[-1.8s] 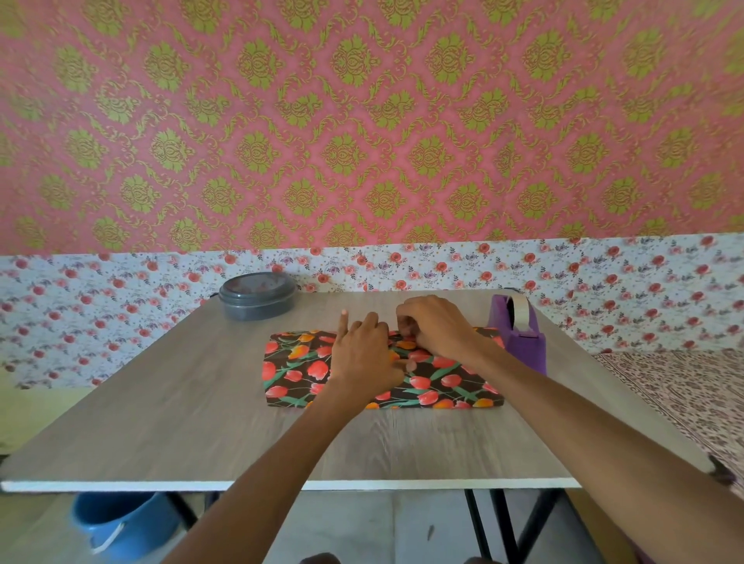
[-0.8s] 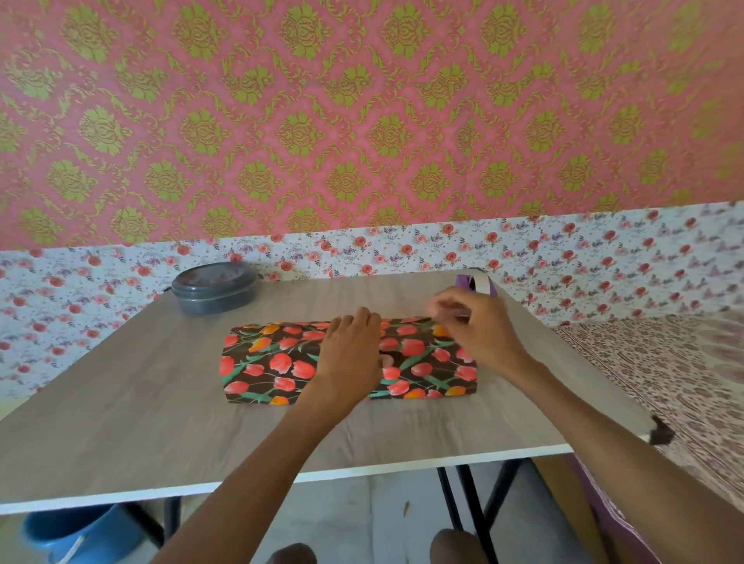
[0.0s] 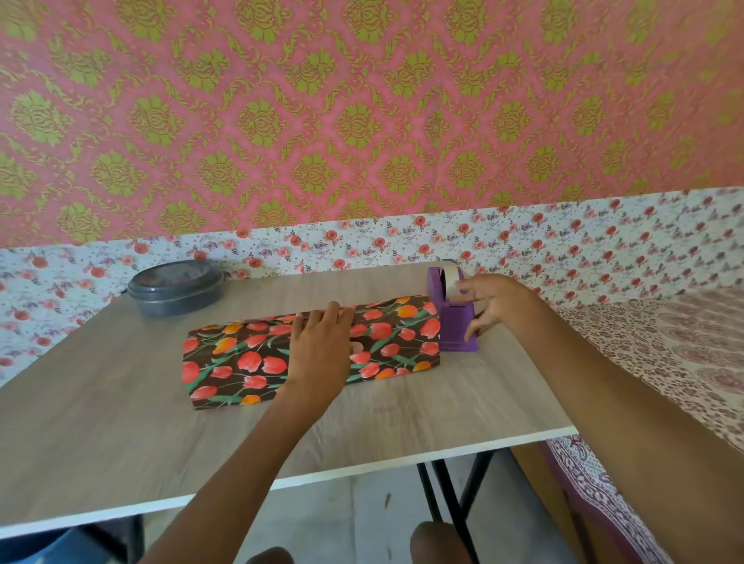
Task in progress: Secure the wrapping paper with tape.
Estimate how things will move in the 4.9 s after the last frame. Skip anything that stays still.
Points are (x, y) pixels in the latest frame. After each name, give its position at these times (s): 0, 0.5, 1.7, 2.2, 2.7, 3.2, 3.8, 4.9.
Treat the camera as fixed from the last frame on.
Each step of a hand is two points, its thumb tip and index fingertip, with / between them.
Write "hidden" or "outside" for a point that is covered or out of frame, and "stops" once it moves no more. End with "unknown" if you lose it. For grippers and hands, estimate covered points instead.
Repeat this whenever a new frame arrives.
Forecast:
strip of clear tape: hidden hidden (451, 311) (459, 323) (403, 291) (326, 303) (326, 309) hidden
left hand: (354, 339)/(349, 303) (348, 341)/(350, 302) (365, 340)/(348, 298) (358, 341)/(347, 302) (362, 344)/(322, 256) (357, 349)/(313, 257) (354, 346)/(308, 258) (349, 338)/(350, 312)
right hand: (449, 292)/(455, 300) (449, 277)/(451, 283) (447, 318)/(454, 318) (459, 323)/(472, 333) (394, 295)/(417, 258) (330, 299)/(326, 307) (318, 304)/(330, 312) (444, 286)/(444, 298)

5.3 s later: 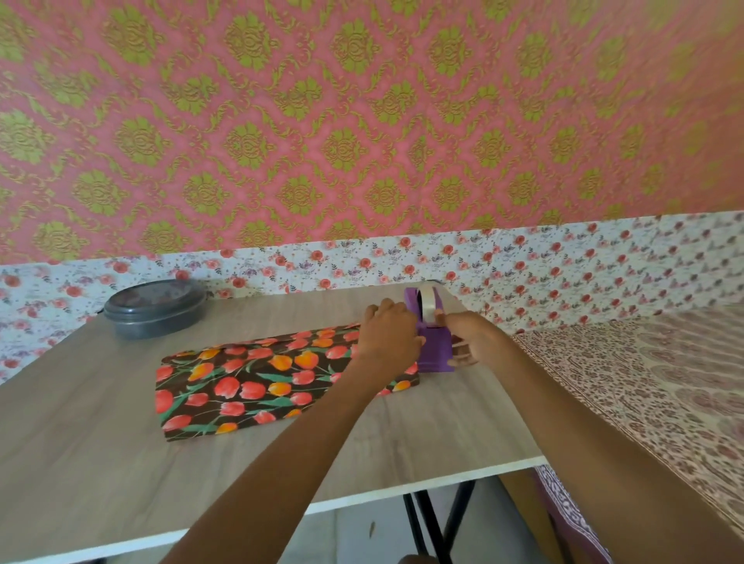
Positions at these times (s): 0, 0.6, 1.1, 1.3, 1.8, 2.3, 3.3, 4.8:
strip of clear tape: hidden hidden (449, 332) (446, 331) (444, 314) (356, 308) (333, 328) (359, 331)
left hand: (420, 334)/(409, 325) (439, 342)/(423, 333) (439, 342)/(428, 329) (439, 343)/(426, 329) (398, 292)/(403, 291) (327, 361)/(318, 330) (342, 361)/(333, 326) (362, 373)/(359, 319)
right hand: (433, 314)/(438, 332) (438, 306)/(444, 308) (443, 335)/(456, 344) (455, 333)/(464, 335) (444, 323)/(442, 321) (357, 303)/(383, 286) (350, 327)/(352, 332) (343, 335)/(381, 329)

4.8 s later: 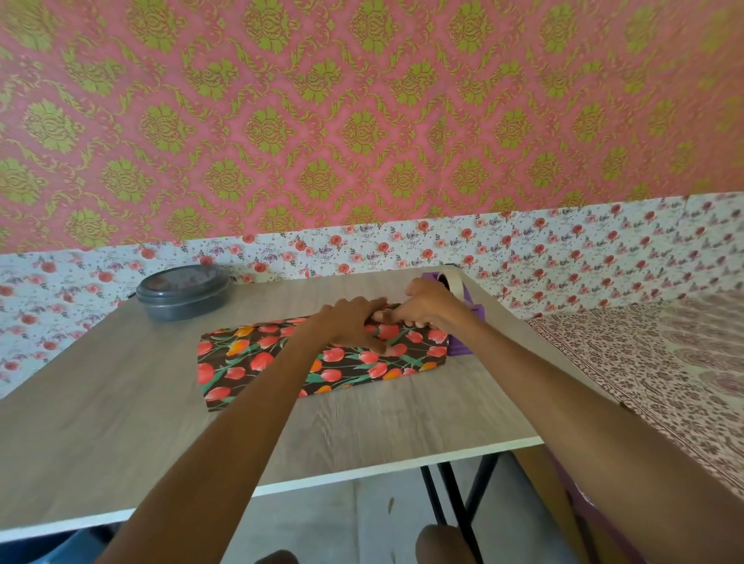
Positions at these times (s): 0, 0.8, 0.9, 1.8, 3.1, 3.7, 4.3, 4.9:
strip of clear tape: hidden hidden hidden (469, 310) (484, 318) (493, 329) (378, 275) (267, 301)
left hand: (389, 352)/(383, 300) (440, 303)/(444, 295) (454, 306)/(451, 299) (466, 325)/(445, 314) (474, 329)/(454, 311) (475, 325)/(457, 316) (369, 268)/(383, 290) (252, 305)/(249, 300)
right hand: (370, 316)/(405, 310) (482, 294)/(488, 310) (471, 294)/(477, 311) (471, 318)/(475, 323) (479, 326)/(490, 329) (493, 331)/(499, 341) (382, 295)/(374, 251) (270, 306)/(285, 247)

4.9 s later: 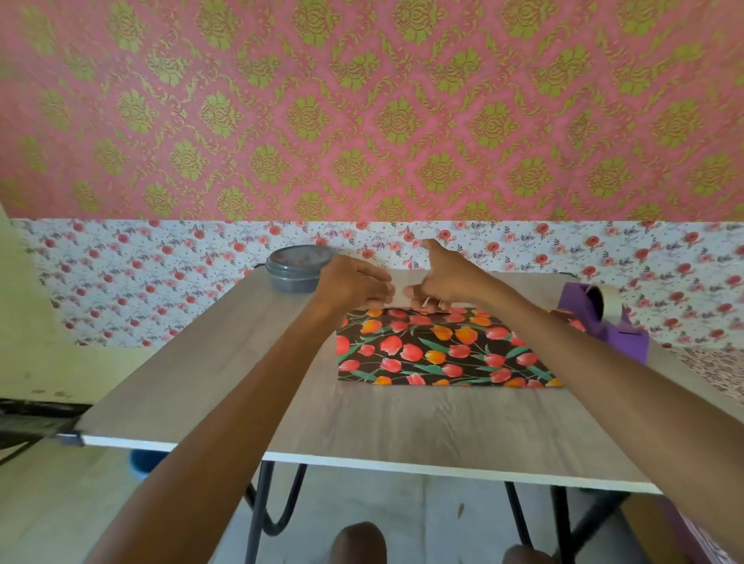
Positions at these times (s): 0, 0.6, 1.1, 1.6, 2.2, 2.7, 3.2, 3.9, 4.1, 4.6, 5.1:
box wrapped in tulip-print paper: (453, 348) (453, 348) (457, 345) (457, 345) (458, 343) (459, 343) (460, 345) (460, 344) (460, 345) (467, 346) (469, 347)
strip of clear tape: (401, 287) (398, 280) (399, 296) (386, 301) (391, 291) (389, 295) (382, 306) (390, 306) hidden hidden hidden
left hand: (390, 290)/(386, 284) (379, 275)/(376, 285) (395, 331)/(393, 305) (399, 336)/(381, 296) (398, 336)/(381, 293) (396, 337)/(380, 295) (395, 337)/(381, 298) (394, 335)/(386, 298) (396, 332)/(389, 300) (411, 337)/(387, 307) (414, 335)/(401, 306)
right hand: (404, 292)/(420, 237) (407, 288)/(411, 266) (404, 289)/(410, 275) (394, 304)/(408, 275) (397, 288)/(407, 276) (393, 294)/(408, 277) (387, 307)/(415, 311) (393, 303)/(432, 305) (410, 307)/(448, 305) (423, 310)/(432, 308) (446, 304)/(444, 309)

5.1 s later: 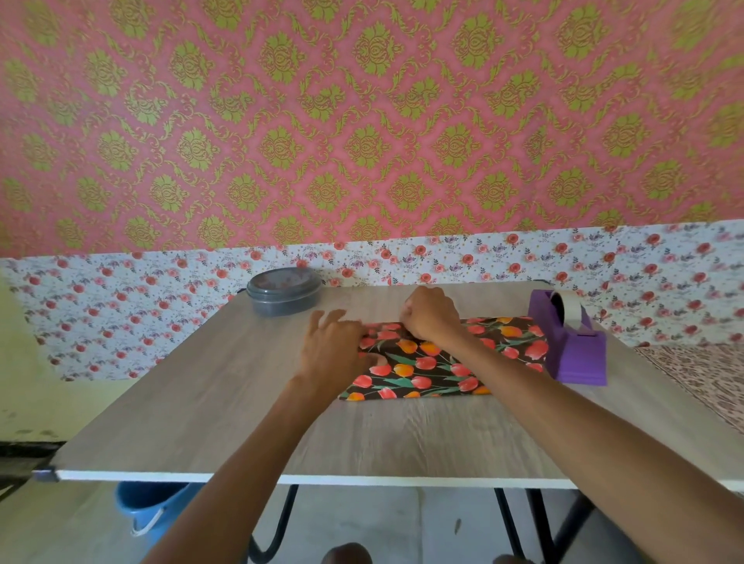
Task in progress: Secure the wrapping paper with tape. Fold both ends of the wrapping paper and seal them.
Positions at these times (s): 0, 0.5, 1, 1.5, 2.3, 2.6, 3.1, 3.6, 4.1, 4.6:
box wrapped in tulip-print paper: (432, 358) (428, 356) (427, 355) (403, 327) (443, 230) (422, 254) (432, 266) (440, 285) (430, 286) (432, 284)
left hand: (381, 350)/(369, 323) (406, 345)/(422, 325) (428, 354)/(419, 315) (428, 348)/(399, 298) (432, 221)/(397, 204) (418, 291)/(401, 244) (442, 297)/(396, 243) (444, 290)/(416, 253) (430, 283)/(414, 271) (429, 286)/(407, 259)
right hand: (414, 318)/(413, 323) (462, 359)/(435, 317) (464, 367)/(451, 309) (466, 323)/(488, 297) (435, 271)/(463, 224) (425, 295)/(446, 240) (412, 306)/(452, 269) (415, 320)/(460, 288) (415, 315)/(449, 276) (415, 315)/(449, 278)

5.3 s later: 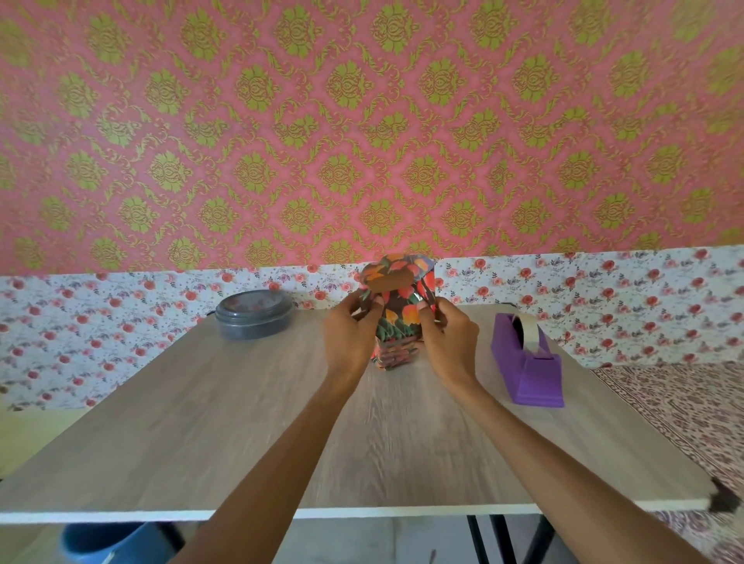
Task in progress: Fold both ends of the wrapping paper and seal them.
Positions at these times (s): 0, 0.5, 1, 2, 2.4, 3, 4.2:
box wrapped in tulip-print paper: (396, 314) (400, 313) (396, 317) (376, 303) (385, 301) (400, 304) (409, 308)
left hand: (378, 297)/(377, 294) (378, 297)/(376, 295) (400, 313)/(380, 279) (338, 276)/(340, 260) (373, 300)/(363, 275) (366, 292)/(373, 276) (403, 269)/(380, 273)
right hand: (422, 306)/(425, 325) (435, 302)/(438, 326) (439, 293)/(428, 308) (372, 326)/(408, 286) (369, 324)/(410, 288) (384, 317)/(433, 278) (397, 320)/(419, 300)

